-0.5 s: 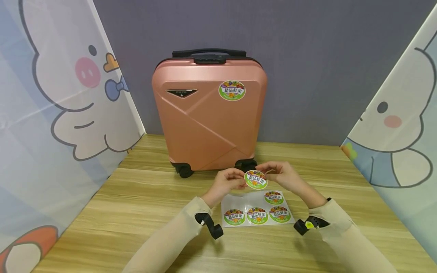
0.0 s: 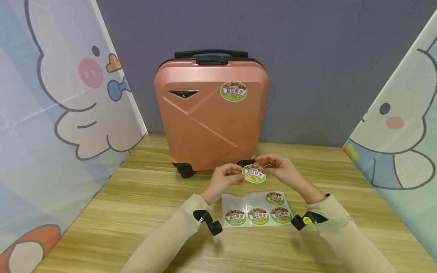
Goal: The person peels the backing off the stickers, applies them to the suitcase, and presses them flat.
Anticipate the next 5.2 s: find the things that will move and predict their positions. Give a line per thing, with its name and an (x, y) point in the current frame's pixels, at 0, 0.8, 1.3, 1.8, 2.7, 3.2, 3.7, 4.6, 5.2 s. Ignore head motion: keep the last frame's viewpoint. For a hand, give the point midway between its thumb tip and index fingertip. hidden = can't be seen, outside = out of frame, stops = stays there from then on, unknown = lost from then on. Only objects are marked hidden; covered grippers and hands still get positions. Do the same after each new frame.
oval fruit sticker: (254, 174) (251, 163) (249, 155) (247, 145) (233, 130) (227, 121) (221, 117) (219, 113) (219, 112)
left hand: (244, 176) (241, 165) (238, 158) (236, 150) (221, 135) (215, 128) (209, 123) (206, 121) (205, 120)
right hand: (261, 167) (259, 154) (257, 145) (256, 135) (246, 121) (239, 115) (233, 111) (229, 111) (233, 108)

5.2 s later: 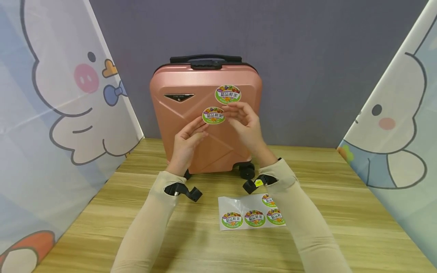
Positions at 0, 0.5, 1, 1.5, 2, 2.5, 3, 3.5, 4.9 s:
left hand: (200, 123) (200, 124) (197, 124) (196, 127) (195, 128) (204, 134) (227, 154) (246, 176) (257, 197)
right hand: (228, 111) (224, 115) (223, 114) (210, 112) (213, 121) (229, 126) (245, 142) (264, 167) (266, 198)

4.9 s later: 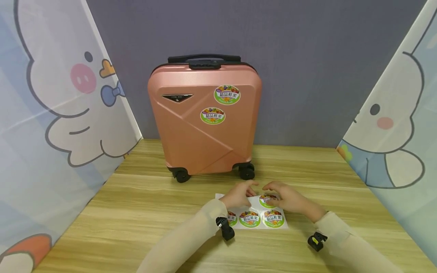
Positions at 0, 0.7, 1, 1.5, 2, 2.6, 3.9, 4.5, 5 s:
oval fruit sticker: (269, 200) (265, 196) (263, 194) (263, 192) (261, 191) (260, 194) (260, 193) (258, 190) (257, 184)
white backing sheet with stickers: (251, 212) (245, 206) (243, 205) (243, 204) (242, 205) (241, 206) (239, 207) (237, 210) (236, 215)
left hand: (256, 198) (250, 190) (248, 185) (248, 183) (246, 184) (244, 185) (242, 187) (242, 192) (243, 181)
right hand: (266, 199) (259, 199) (257, 198) (258, 195) (257, 195) (259, 191) (265, 189) (263, 185) (262, 180)

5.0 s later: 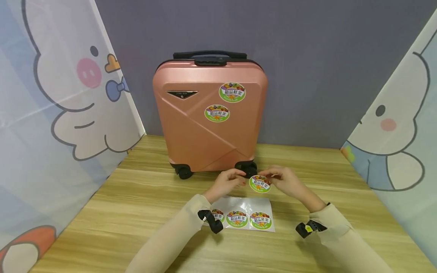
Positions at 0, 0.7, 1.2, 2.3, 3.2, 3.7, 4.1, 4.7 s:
oval fruit sticker: (260, 184) (258, 180) (255, 178) (248, 156) (248, 135) (247, 126) (247, 120) (246, 116)
left hand: (246, 180) (248, 179) (245, 177) (237, 153) (237, 141) (237, 134) (237, 128) (236, 125)
right hand: (265, 180) (263, 176) (262, 171) (260, 146) (258, 127) (257, 120) (256, 116) (256, 113)

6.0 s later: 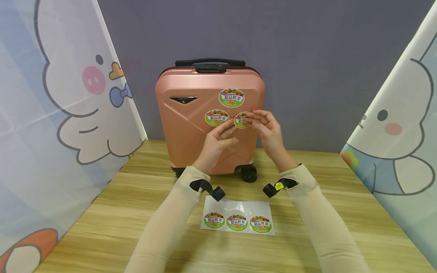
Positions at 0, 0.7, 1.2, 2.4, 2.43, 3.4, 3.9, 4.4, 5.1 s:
left hand: (235, 129) (230, 128) (224, 131) (221, 137) (221, 137) (223, 149) (219, 164) (215, 188) (215, 214)
right hand: (254, 116) (253, 118) (252, 116) (251, 124) (251, 124) (249, 141) (242, 161) (233, 183) (227, 201)

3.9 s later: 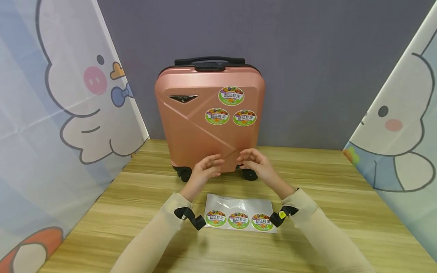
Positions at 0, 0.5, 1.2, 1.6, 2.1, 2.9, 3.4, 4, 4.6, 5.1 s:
white backing sheet with stickers: (239, 214) (239, 214) (239, 213) (240, 215) (237, 222) (234, 193) (240, 186) (238, 184) (238, 185) (241, 183)
left hand: (220, 163) (216, 186) (216, 212) (216, 213) (215, 215) (221, 192) (223, 187) (224, 185) stops
right hand: (242, 159) (234, 182) (228, 200) (229, 202) (226, 210) (227, 205) (227, 199) (228, 196) (230, 196) (233, 191)

